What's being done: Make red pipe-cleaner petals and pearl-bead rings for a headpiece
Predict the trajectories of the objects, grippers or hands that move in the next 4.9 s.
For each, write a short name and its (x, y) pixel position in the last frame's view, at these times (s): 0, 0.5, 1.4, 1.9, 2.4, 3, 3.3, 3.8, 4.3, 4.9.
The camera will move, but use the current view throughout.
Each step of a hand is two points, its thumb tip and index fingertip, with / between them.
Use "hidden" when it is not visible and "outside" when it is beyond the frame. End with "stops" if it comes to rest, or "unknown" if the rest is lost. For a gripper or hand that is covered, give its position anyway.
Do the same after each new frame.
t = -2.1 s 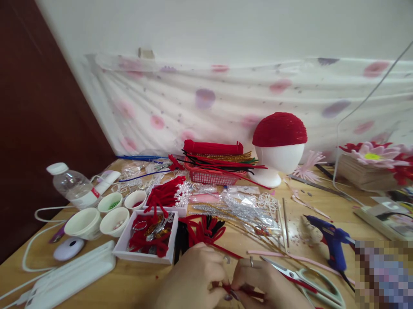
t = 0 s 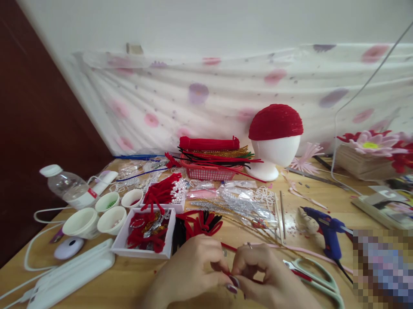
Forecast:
coiled red pipe cleaner: (231, 278) (225, 241) (231, 262) (230, 248) (215, 239) (218, 247) (216, 244) (219, 252) (223, 258) (222, 255)
left hand: (237, 282)/(227, 283) (219, 231)/(218, 249) (227, 261)/(229, 264) (228, 244)/(222, 256) (209, 231)/(212, 246) (217, 240)/(214, 261) (210, 238)/(211, 258) (217, 235)/(208, 254) (225, 246)/(213, 267) (223, 238)/(214, 258)
right hand: (230, 277)/(236, 288) (227, 241)/(227, 249) (232, 262)/(237, 274) (227, 252)/(230, 259) (218, 242)/(217, 248) (218, 247)/(220, 256) (218, 244)/(216, 250) (218, 247)/(220, 254) (221, 260)/(225, 262) (223, 254)/(226, 260)

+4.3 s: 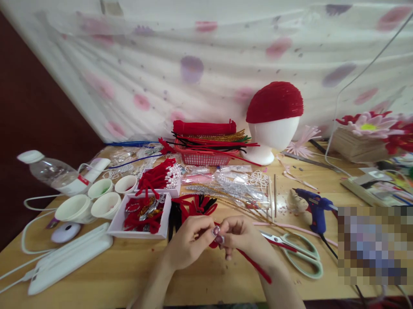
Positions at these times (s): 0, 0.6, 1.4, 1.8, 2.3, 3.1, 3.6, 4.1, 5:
coiled red pipe cleaner: (216, 237) (215, 234) (212, 229) (215, 237) (215, 242) (215, 223) (219, 225) (216, 234) (222, 247)
left hand: (218, 226)/(206, 245) (216, 219)/(207, 237) (212, 217)/(204, 235) (216, 222)/(209, 242) (217, 227)/(208, 244) (212, 216)/(210, 231) (215, 219)/(210, 234) (213, 228)/(207, 244) (225, 239)/(212, 252)
right hand: (214, 238)/(218, 240) (216, 233)/(219, 238) (214, 226)/(216, 232) (214, 235)/(218, 240) (214, 240)/(219, 243) (223, 219)/(221, 227) (227, 222)/(224, 220) (217, 233)/(216, 234) (223, 247)/(226, 247)

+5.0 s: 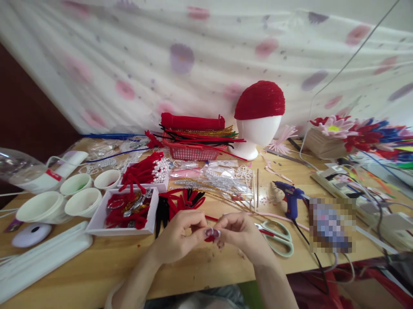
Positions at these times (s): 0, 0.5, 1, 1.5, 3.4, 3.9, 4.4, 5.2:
coiled red pipe cleaner: (210, 235) (215, 225) (210, 215) (204, 216) (206, 211) (201, 210) (208, 209) (213, 214)
blue hot glue gun: (291, 195) (291, 195) (291, 195) (291, 195) (291, 195) (297, 188) (263, 238) (258, 234)
left hand: (212, 228)/(200, 241) (213, 217)/(208, 232) (205, 206)/(201, 221) (201, 206)/(200, 221) (207, 207)/(205, 208) (204, 211)/(198, 208) (210, 204)/(205, 205) (212, 211)/(213, 209)
right hand: (211, 235)/(214, 235) (216, 222)/(216, 226) (215, 218)/(212, 220) (207, 219)/(206, 215) (289, 209)/(294, 215) (286, 186)/(285, 194) (258, 244)/(249, 250) (253, 236)/(248, 246)

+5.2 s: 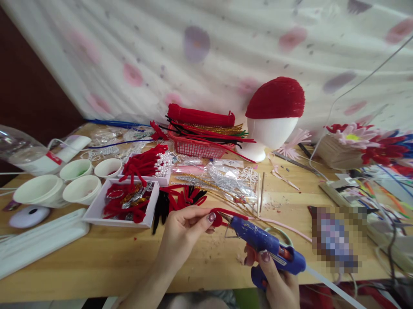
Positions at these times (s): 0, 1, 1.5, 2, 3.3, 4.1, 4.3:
coiled red pipe cleaner: (216, 218) (215, 219) (211, 217) (213, 214) (206, 218) stops
blue hot glue gun: (266, 247) (270, 257) (333, 236) (303, 208) stops
left hand: (216, 214)/(217, 212) (214, 215)/(215, 211) (214, 214)/(211, 209) (214, 212)/(211, 207) (207, 214)/(204, 216) stops
right hand: (258, 247)/(250, 255) (258, 260)/(257, 271) (311, 223)/(303, 223) (301, 230)/(306, 245) (228, 222)/(224, 230) (203, 240)/(210, 225) (206, 235)/(211, 223)

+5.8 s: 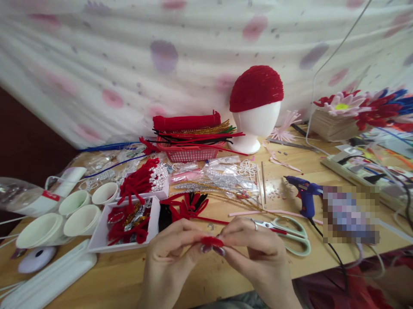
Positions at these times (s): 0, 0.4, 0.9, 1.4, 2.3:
coiled red pipe cleaner: (212, 243) (216, 262) (217, 248) (213, 237) (210, 238)
left hand: (211, 241)/(212, 242) (212, 260)/(219, 253) (217, 249)/(215, 247) (208, 236)/(212, 240) (205, 240)/(207, 247)
right hand: (216, 248)/(216, 249) (222, 263)/(219, 253) (220, 256)/(221, 253) (213, 250)/(221, 245) (209, 250)/(215, 251)

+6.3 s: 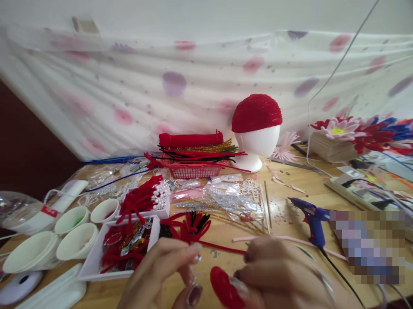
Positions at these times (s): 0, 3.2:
coiled red pipe cleaner: (225, 288) (248, 297)
right hand: (228, 285)/(231, 302) (259, 307)/outside

